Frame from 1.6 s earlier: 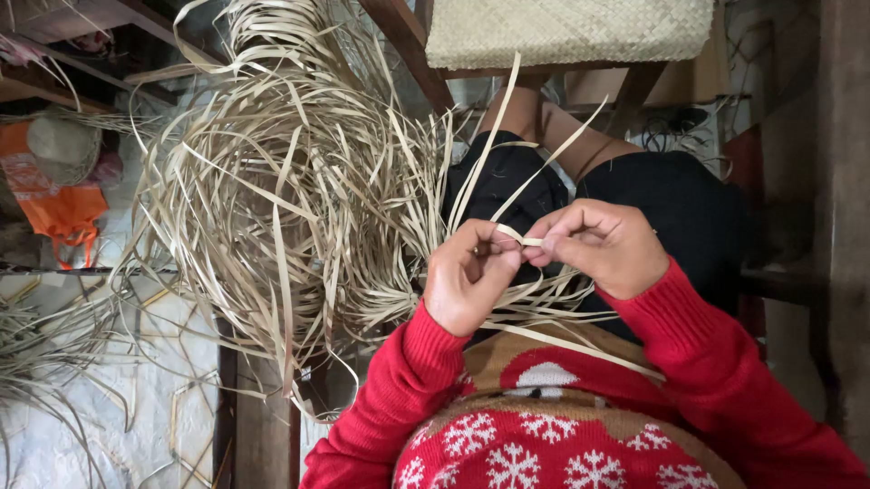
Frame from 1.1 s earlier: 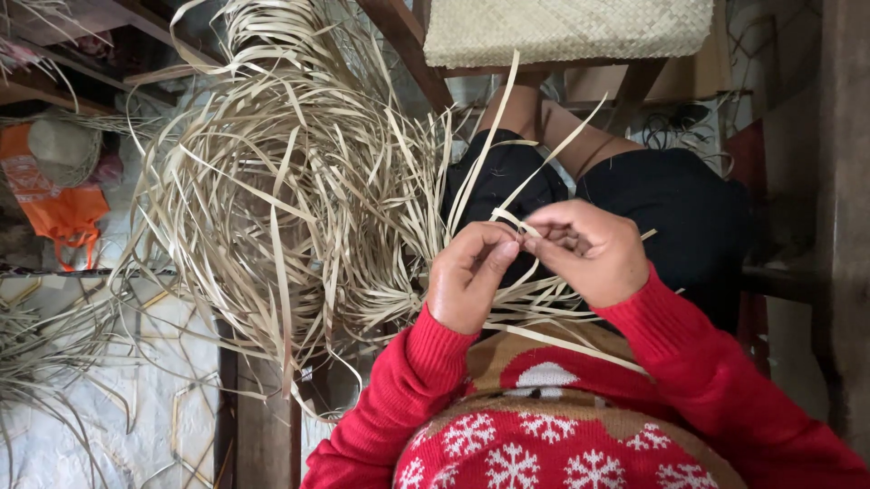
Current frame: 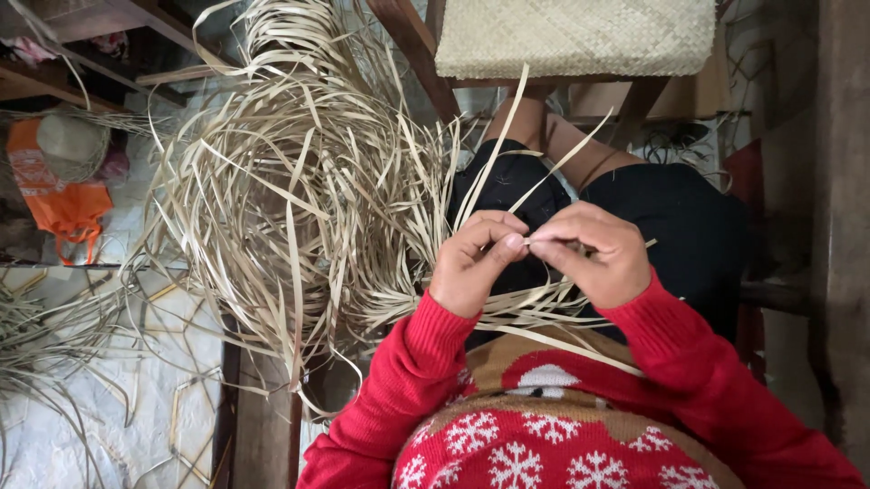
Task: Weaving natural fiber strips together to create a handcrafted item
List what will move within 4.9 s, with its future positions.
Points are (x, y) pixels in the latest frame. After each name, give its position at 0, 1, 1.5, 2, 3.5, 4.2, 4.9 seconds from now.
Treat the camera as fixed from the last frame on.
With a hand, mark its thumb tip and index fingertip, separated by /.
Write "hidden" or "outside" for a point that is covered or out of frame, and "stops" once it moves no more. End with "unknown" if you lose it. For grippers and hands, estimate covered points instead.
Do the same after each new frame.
small bunch of pale fiber strips: (526, 242) (470, 252) (319, 280) (465, 237) (578, 223) (568, 221) (558, 205)
left hand: (517, 239)/(521, 249) (439, 225)/(447, 244) (268, 262)/(278, 267) (433, 211)/(444, 218) (537, 246)/(545, 226) (563, 233)/(567, 214) (550, 202)/(550, 212)
right hand: (530, 246)/(533, 234) (520, 277)/(523, 269) (584, 228)/(581, 223) (634, 216)/(629, 195) (618, 204)/(618, 193) (593, 207)/(587, 203) (564, 206)/(560, 196)

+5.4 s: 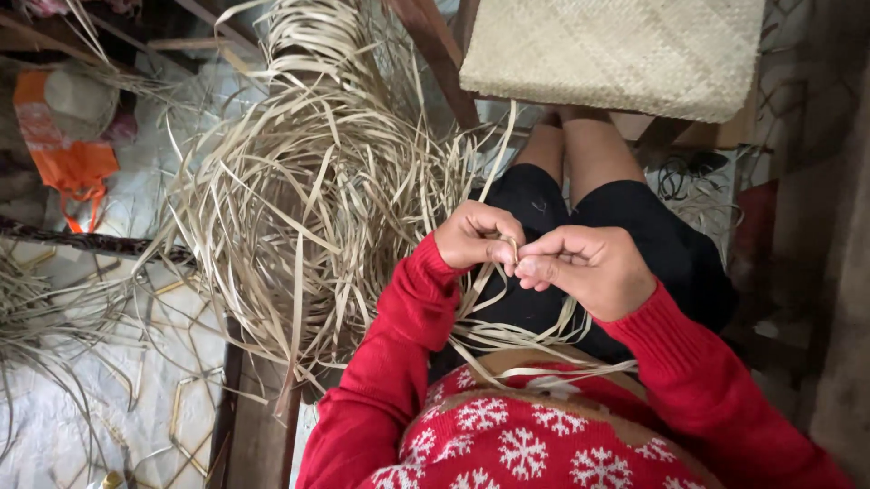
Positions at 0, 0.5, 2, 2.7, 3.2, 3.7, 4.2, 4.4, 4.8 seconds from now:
small bunch of pale fiber strips: (514, 254) (514, 251) (512, 276) (518, 274) (519, 280) stops
left hand: (515, 260)/(521, 254) (515, 259)/(519, 252) (514, 284)/(512, 280) (519, 280)/(519, 276) (518, 288)/(519, 283) (514, 290)/(513, 286) (519, 294)/(517, 289) stops
right hand: (524, 266)/(522, 253) (523, 263)/(519, 258) (522, 277)/(524, 278) (528, 278)/(527, 280) (525, 277)/(527, 283) (527, 281)/(527, 286) stops

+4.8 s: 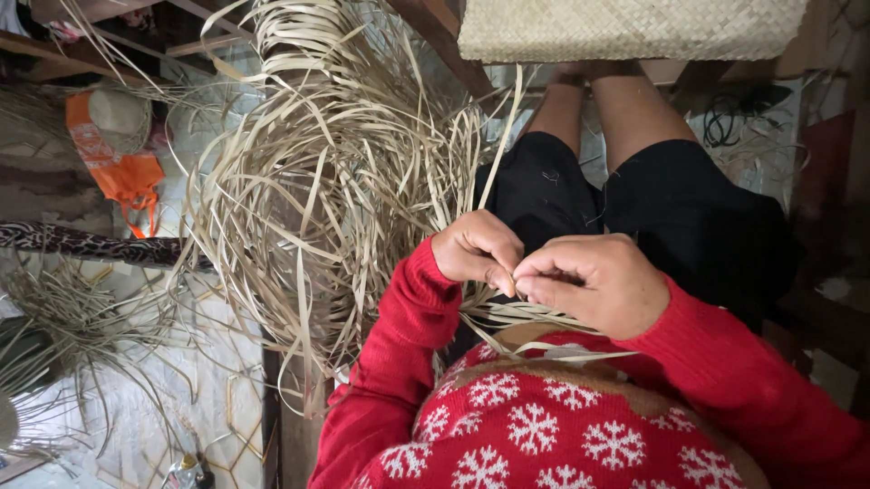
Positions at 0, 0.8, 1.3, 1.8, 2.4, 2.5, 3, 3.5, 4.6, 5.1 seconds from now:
small bunch of pale fiber strips: (515, 283) (516, 283) (515, 267) (515, 249) (521, 255) (521, 257) (529, 244) stops
left hand: (515, 293)/(513, 287) (515, 297)/(511, 289) (525, 279)/(532, 255) (522, 266)/(512, 258) (515, 257)/(515, 261) (525, 261)/(522, 262) (520, 253)/(517, 251) (522, 253)/(522, 250) (525, 252)/(526, 250) (526, 257)/(530, 254)
right hand: (523, 282)/(523, 288) (527, 277)/(523, 287) (521, 273)/(526, 273) (521, 254)/(522, 252) (527, 255)/(524, 243) (520, 252)/(523, 246) (525, 264)/(528, 235) (543, 253)/(548, 211) (534, 242)/(530, 244) (537, 250)/(534, 249)

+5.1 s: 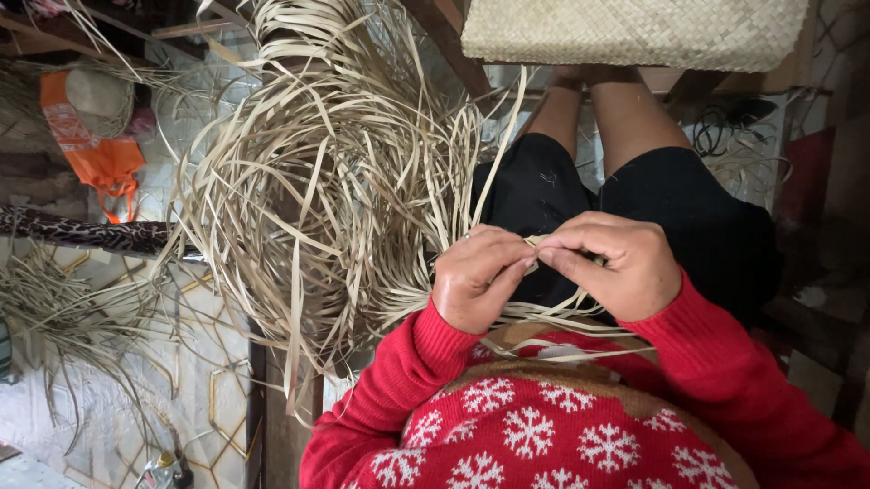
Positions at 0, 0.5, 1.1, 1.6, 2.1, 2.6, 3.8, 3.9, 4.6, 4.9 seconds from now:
small bunch of pale fiber strips: (534, 246) (537, 249) (537, 248) (547, 250) (542, 252) (546, 265) (541, 250) (542, 247) (542, 236) (542, 233)
left hand: (532, 257)/(536, 253) (537, 260)/(543, 259) (534, 261)/(538, 257) (533, 260)/(537, 263) (532, 257)/(536, 259) (542, 267)/(546, 269) (537, 255)/(535, 249) (539, 256)/(536, 246) (538, 249)/(536, 235) (540, 253)/(536, 243)
right hand: (543, 249)/(540, 248) (547, 249)/(546, 252) (545, 251)/(542, 255) (574, 242)/(572, 225) (552, 251)/(547, 249) (552, 250)/(553, 258) (551, 247)/(548, 237) (554, 243)/(550, 236) (554, 238)/(553, 223) (546, 246)/(543, 240)

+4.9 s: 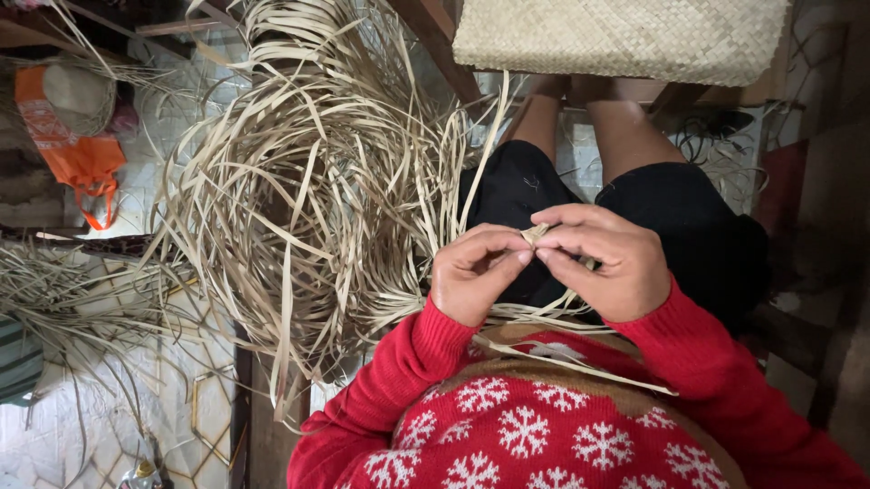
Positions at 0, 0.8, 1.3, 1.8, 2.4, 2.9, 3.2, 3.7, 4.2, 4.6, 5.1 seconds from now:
small bunch of pale fiber strips: (534, 238) (531, 245) (547, 250) (540, 250) (543, 260) (536, 256) (534, 253) (533, 252) (532, 255) (534, 253) (543, 247)
left hand: (532, 257)/(528, 248) (531, 261)/(531, 256) (532, 265)/(533, 258) (534, 265)/(535, 258) (536, 273)/(537, 267) (532, 268)/(534, 265) (530, 265)/(533, 259) (531, 266)/(533, 263) (532, 269)/(532, 265) (533, 267)/(533, 262) (527, 263)/(526, 255)
right hand: (538, 251)/(535, 245) (538, 250)/(535, 257) (564, 255)/(567, 251) (543, 257)/(544, 255) (549, 257)/(546, 254) (539, 261)/(540, 254) (540, 262)/(541, 255) (537, 259)/(533, 263) (538, 262)/(534, 263) (541, 255)/(539, 259) (551, 270)/(561, 217)

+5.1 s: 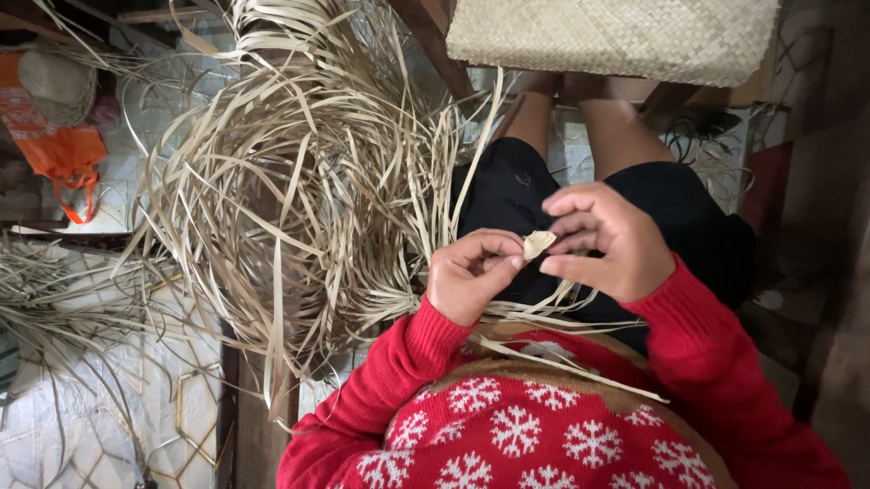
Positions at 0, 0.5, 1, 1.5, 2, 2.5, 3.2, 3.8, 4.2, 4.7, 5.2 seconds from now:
small bunch of pale fiber strips: (537, 244) (533, 242) (535, 242) (509, 219) (469, 228) (438, 237) (342, 240) (322, 235) (388, 190) (450, 143) (483, 175)
left hand: (521, 260)/(520, 253) (521, 257)/(520, 246) (513, 250)/(517, 247) (479, 258)/(502, 199) (467, 213)/(500, 202) (394, 191)/(422, 184) (244, 207)/(271, 186) (218, 203)/(240, 188) (331, 160)/(384, 145) (464, 156)/(461, 153) (482, 196)/(472, 194)
right hand: (545, 268)/(555, 214) (547, 232)/(545, 231) (552, 229)/(549, 215) (533, 227)/(535, 233) (490, 241)/(488, 272) (481, 264)/(485, 295) (515, 272)/(529, 288) (757, 160)/(759, 171) (574, 170)/(571, 164) (472, 171)/(478, 163) (495, 166)/(499, 162)

